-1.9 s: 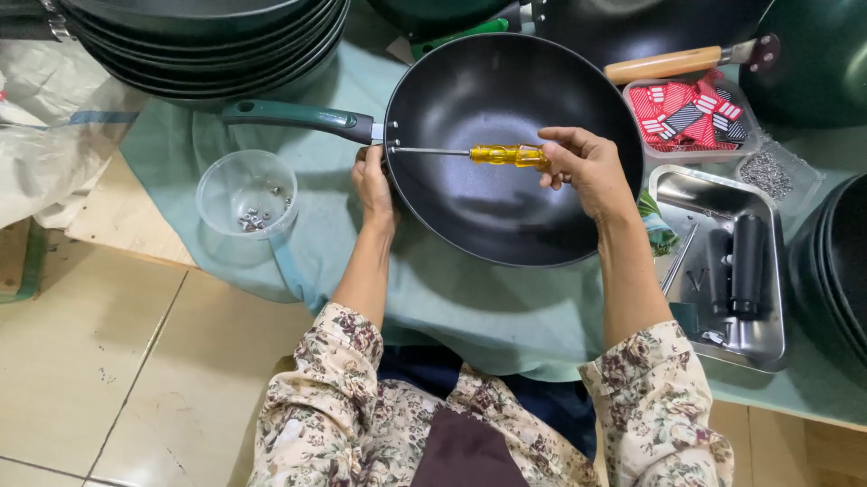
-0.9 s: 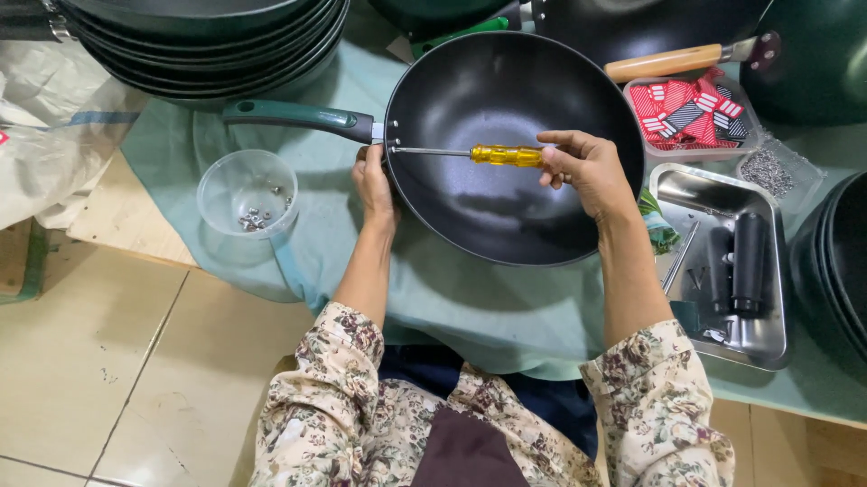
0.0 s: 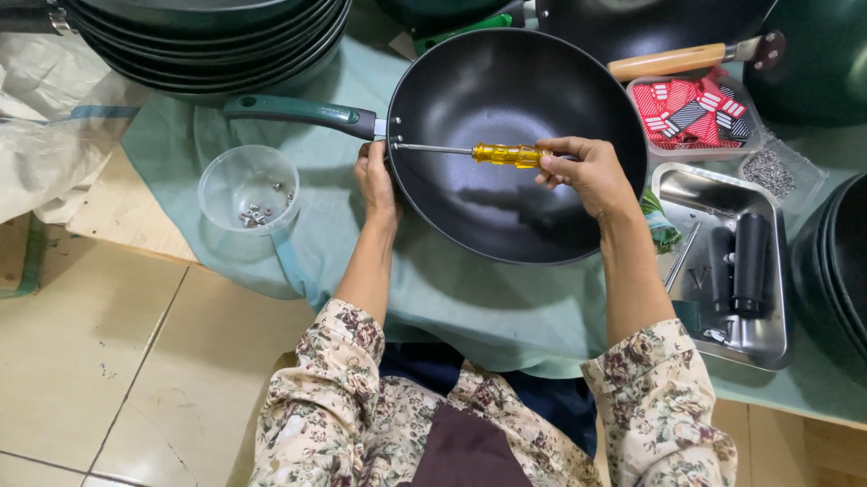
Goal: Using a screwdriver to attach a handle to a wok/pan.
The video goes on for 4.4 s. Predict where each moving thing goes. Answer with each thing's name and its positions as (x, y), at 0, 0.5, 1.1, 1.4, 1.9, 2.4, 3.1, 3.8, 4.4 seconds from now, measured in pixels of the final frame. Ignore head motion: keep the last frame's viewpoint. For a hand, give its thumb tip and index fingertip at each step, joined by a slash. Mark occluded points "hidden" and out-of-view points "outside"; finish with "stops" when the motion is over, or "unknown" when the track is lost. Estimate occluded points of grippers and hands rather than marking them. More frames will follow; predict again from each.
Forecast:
right hand: (539, 162)/(538, 145) (539, 160)/(538, 144) (541, 162)/(540, 141) (547, 146)/(541, 142) (544, 149)/(541, 136) (543, 155)/(540, 139) (542, 149)/(543, 148) (540, 157)/(538, 157) (534, 168)/(532, 168)

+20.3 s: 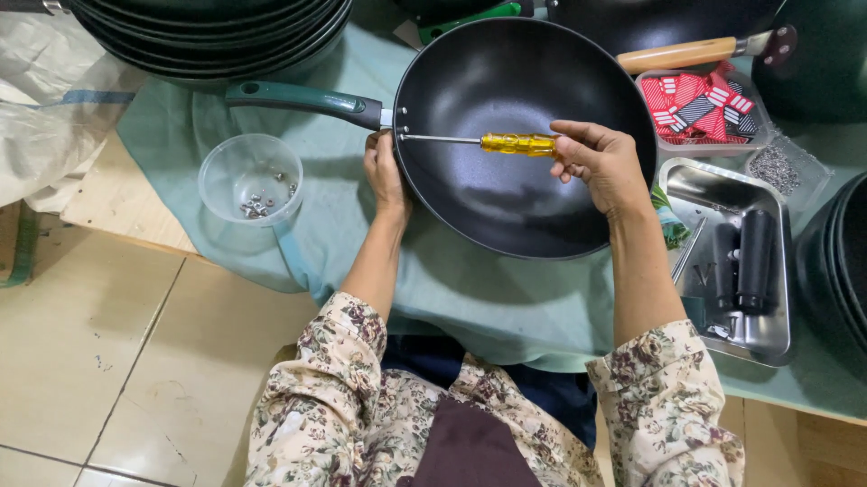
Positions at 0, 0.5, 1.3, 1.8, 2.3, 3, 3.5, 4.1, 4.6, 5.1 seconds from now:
left hand: (395, 129)/(398, 144) (395, 131)/(400, 141) (393, 129)/(398, 139) (394, 129)/(398, 138) (393, 130)/(397, 137) (391, 131)/(396, 141) (394, 134)/(397, 144) (391, 133)/(395, 143) (392, 140)/(393, 147) (383, 146)/(385, 151)
right hand: (555, 140)/(554, 126) (557, 138)/(556, 121) (555, 141)/(553, 125) (555, 139)/(552, 127) (557, 137)/(554, 124) (551, 146)/(550, 128) (555, 144)/(555, 129) (556, 135)/(552, 134) (554, 141)/(549, 135) (551, 145)/(545, 147)

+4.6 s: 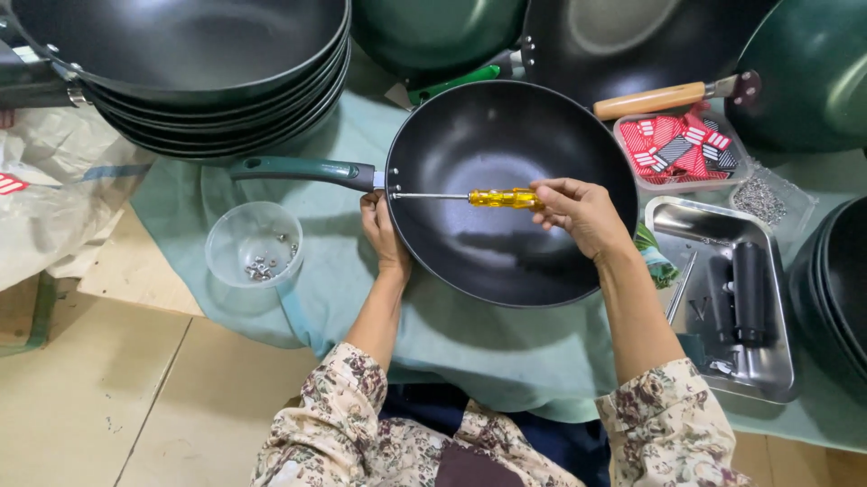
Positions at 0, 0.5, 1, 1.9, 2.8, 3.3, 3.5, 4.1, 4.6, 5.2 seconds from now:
yellow-handled screwdriver: (484, 198) (482, 204) (482, 207) (483, 214) stops
right hand: (537, 192)/(533, 184) (536, 195)/(531, 195) (534, 199)/(528, 198) (532, 202)/(528, 210) (534, 224)/(533, 208) (534, 217)/(532, 205) (535, 213)/(533, 209) (531, 222)/(533, 207) stops

